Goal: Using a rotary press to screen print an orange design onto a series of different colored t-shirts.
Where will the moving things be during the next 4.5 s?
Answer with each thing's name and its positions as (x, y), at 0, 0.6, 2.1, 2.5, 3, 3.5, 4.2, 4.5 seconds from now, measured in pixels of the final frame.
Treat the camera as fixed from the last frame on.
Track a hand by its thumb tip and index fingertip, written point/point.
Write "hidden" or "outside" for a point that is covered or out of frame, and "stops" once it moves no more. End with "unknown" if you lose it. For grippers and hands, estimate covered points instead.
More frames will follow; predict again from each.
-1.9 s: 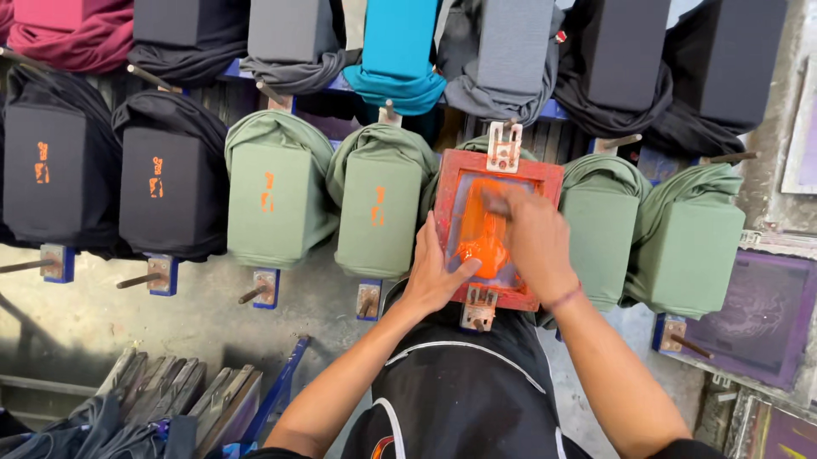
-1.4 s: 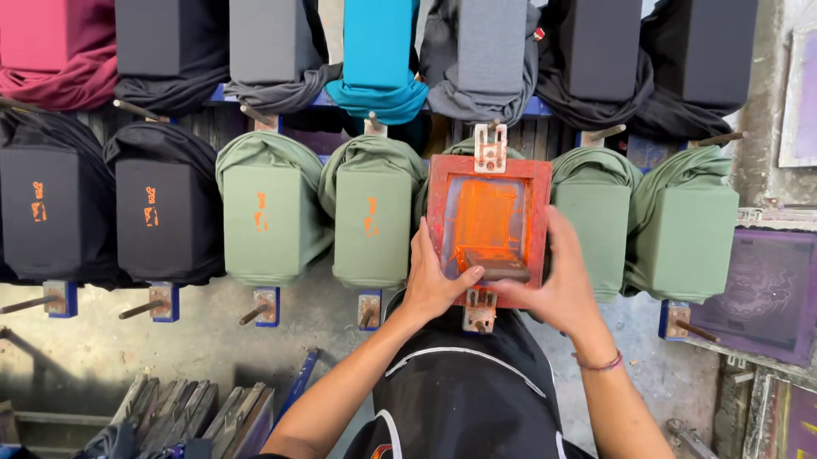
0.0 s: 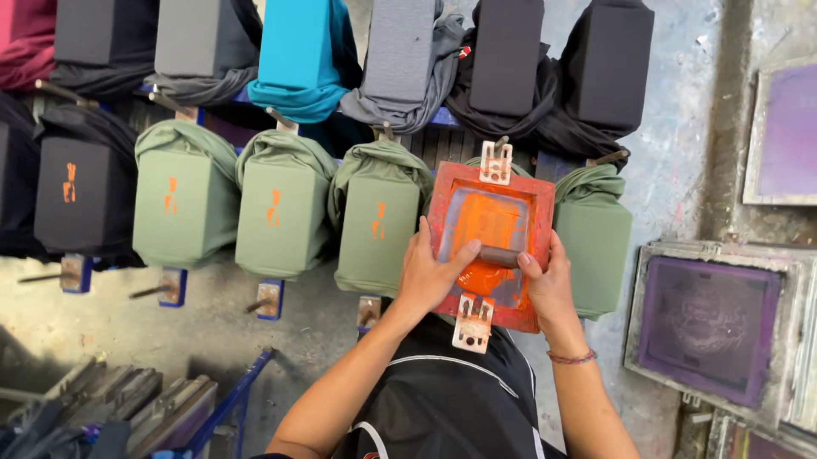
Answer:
small wooden squeegee: (495, 256) (503, 270) (515, 215) (476, 265) (495, 228) (488, 264) (490, 279) (491, 280)
left hand: (482, 250)/(420, 221) (485, 267)/(425, 230) (457, 258)/(427, 227) (445, 264)/(425, 237) (446, 262)/(427, 239) (451, 263)/(426, 240) (480, 283)/(422, 228) (481, 286)/(424, 231)
right hand: (509, 245)/(545, 218) (491, 295)/(544, 215) (502, 227)/(522, 217) (480, 254)/(470, 265) (517, 241)/(493, 229) (498, 275)/(480, 260) (468, 309)/(501, 236) (515, 289)/(551, 232)

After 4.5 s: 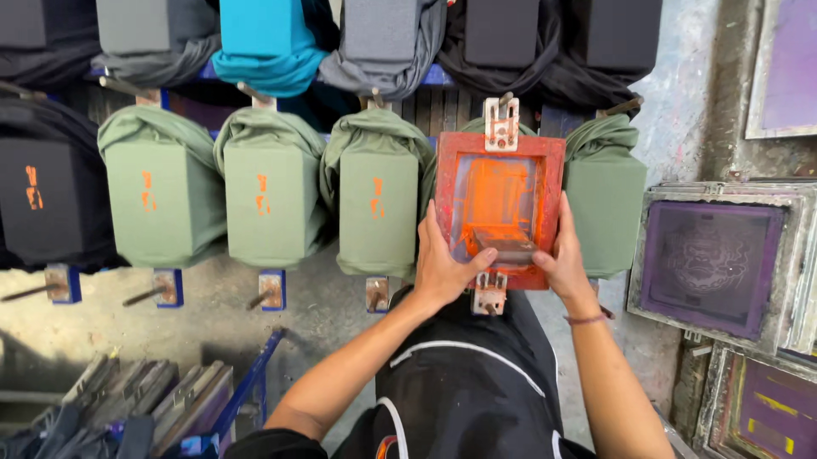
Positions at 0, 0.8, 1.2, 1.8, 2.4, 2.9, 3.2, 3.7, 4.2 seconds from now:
red screen printing frame: (498, 210) (635, 214) (638, 214) (637, 210) (636, 215) (739, 207) outside (803, 8) outside
small wooden squeegee: (503, 249) (644, 236) (645, 246) (625, 216) (643, 259) (747, 252) outside outside outside
left hand: (495, 258)/(427, 202) (665, 240)/(561, 206) (638, 246)/(552, 208) (634, 249)/(552, 208) (640, 261)/(549, 206) (755, 251)/(636, 202) outside/(748, 169) outside/(690, 70) outside
right hand: (529, 256)/(563, 191) (672, 223)/(679, 183) (641, 272)/(701, 186) (636, 232)/(618, 224) (662, 278)/(723, 194) (802, 251)/(792, 187) outside outside outside

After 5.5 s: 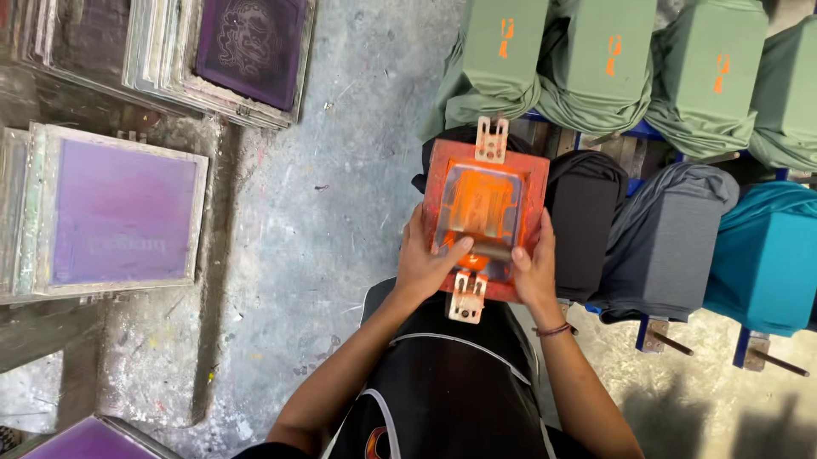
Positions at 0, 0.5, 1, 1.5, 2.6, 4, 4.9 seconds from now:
red screen printing frame: (481, 219) (480, 215) (481, 218) (478, 218) (608, 233) (600, 236) (677, 265)
small wooden squeegee: (485, 250) (476, 231) (492, 194) (482, 257) (613, 252) (594, 232) (682, 291)
left hand: (475, 240)/(419, 204) (468, 242)/(420, 201) (465, 253)/(419, 206) (467, 252)/(417, 205) (613, 242)/(532, 220) (587, 266)/(525, 223) (698, 289)/(599, 240)
right hand: (513, 248)/(546, 208) (484, 242)/(475, 233) (498, 205)/(489, 190) (485, 275)/(554, 204) (652, 239)/(662, 215) (606, 239)/(588, 232) (717, 287)/(728, 260)

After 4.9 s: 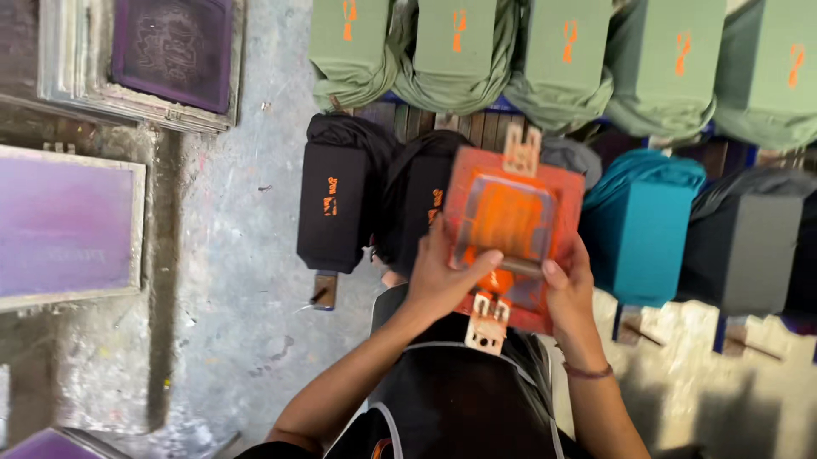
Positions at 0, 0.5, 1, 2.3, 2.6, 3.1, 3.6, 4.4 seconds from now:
red screen printing frame: (508, 238) (572, 229) (561, 228) (569, 230) (670, 260) (689, 247) (705, 249) (703, 249)
small wooden squeegee: (513, 265) (578, 259) (560, 253) (572, 272) (679, 274) (691, 283) (687, 221) (706, 290)
left hand: (498, 261)/(436, 218) (575, 254)/(498, 219) (556, 260)/(487, 218) (564, 278)/(498, 220) (705, 278)/(598, 236) (720, 283)/(618, 236) (710, 283)/(613, 235) (715, 294)/(613, 234)
right hand: (547, 258)/(576, 232) (601, 250)/(625, 208) (556, 286)/(555, 244) (601, 282)/(631, 215) (701, 274)/(717, 246) (710, 289)/(732, 237) (702, 233)/(684, 218) (684, 325)/(745, 229)

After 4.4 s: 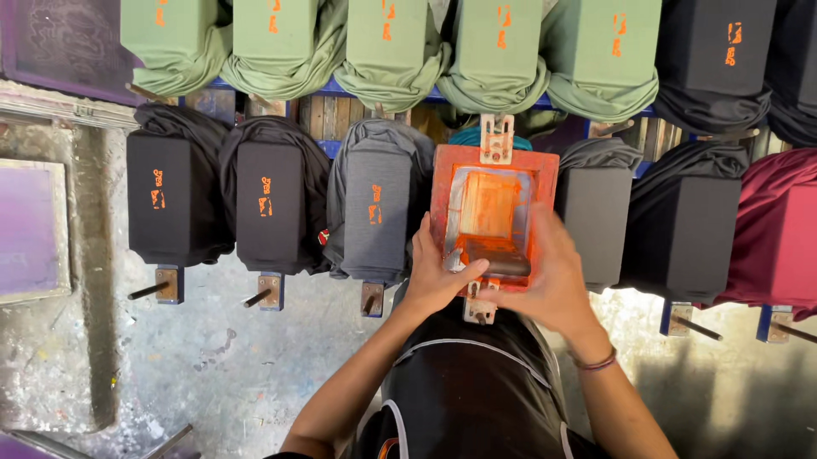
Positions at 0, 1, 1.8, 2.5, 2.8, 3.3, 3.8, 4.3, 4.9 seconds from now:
red screen printing frame: (492, 223) (623, 229) (629, 231) (632, 223) (623, 229) (679, 242) (753, 235) (764, 239) (765, 241)
small wooden squeegee: (495, 264) (625, 258) (627, 257) (623, 208) (621, 268) (684, 283) (758, 260) (725, 261) (743, 223)
left hand: (488, 268)/(426, 212) (644, 264)/(549, 220) (634, 266)/(544, 220) (622, 263)/(546, 218) (626, 273)/(542, 219) (696, 289)/(595, 226) (805, 258)/(679, 223) (774, 270)/(667, 227) (772, 279)/(669, 229)
right hand: (475, 300)/(529, 201) (647, 251)/(674, 208) (609, 285)/(615, 229) (632, 227)/(611, 214) (605, 299)/(629, 224) (718, 282)/(742, 226) (776, 252)/(791, 212) (738, 274)/(724, 264) (764, 234)/(738, 221)

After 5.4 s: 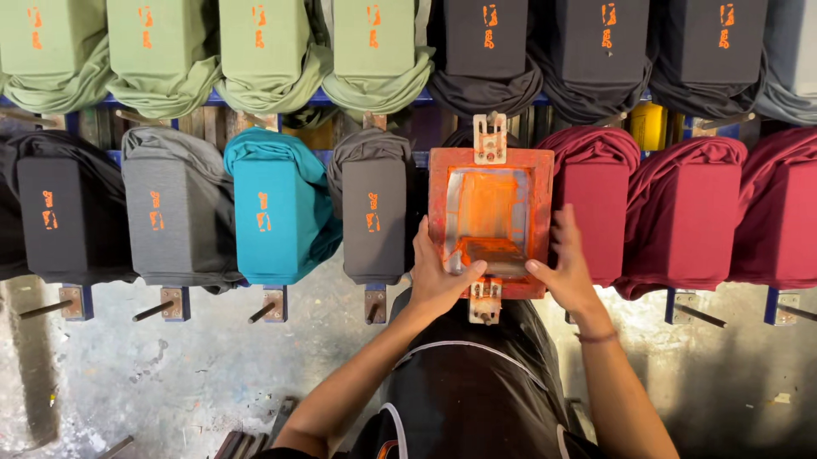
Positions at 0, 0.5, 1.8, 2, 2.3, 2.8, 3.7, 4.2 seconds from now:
red screen printing frame: (489, 223) (604, 236) (627, 225) (628, 227) (625, 227) (679, 237) (779, 227) (771, 227)
small wooden squeegee: (494, 264) (615, 256) (628, 206) (617, 242) (628, 266) (687, 281) (782, 258) (746, 250)
left hand: (487, 268)/(424, 217) (617, 260)/(526, 219) (619, 258)/(546, 220) (626, 265)/(546, 220) (629, 271)/(544, 219) (724, 284)/(600, 221) (803, 261)/(673, 219) (766, 251)/(672, 219)
right hand: (524, 262)/(572, 206) (649, 246)/(667, 218) (632, 211)/(610, 211) (634, 249)/(615, 237) (609, 305)/(651, 208) (719, 280)/(730, 223) (735, 289)/(783, 221) (764, 255)/(733, 247)

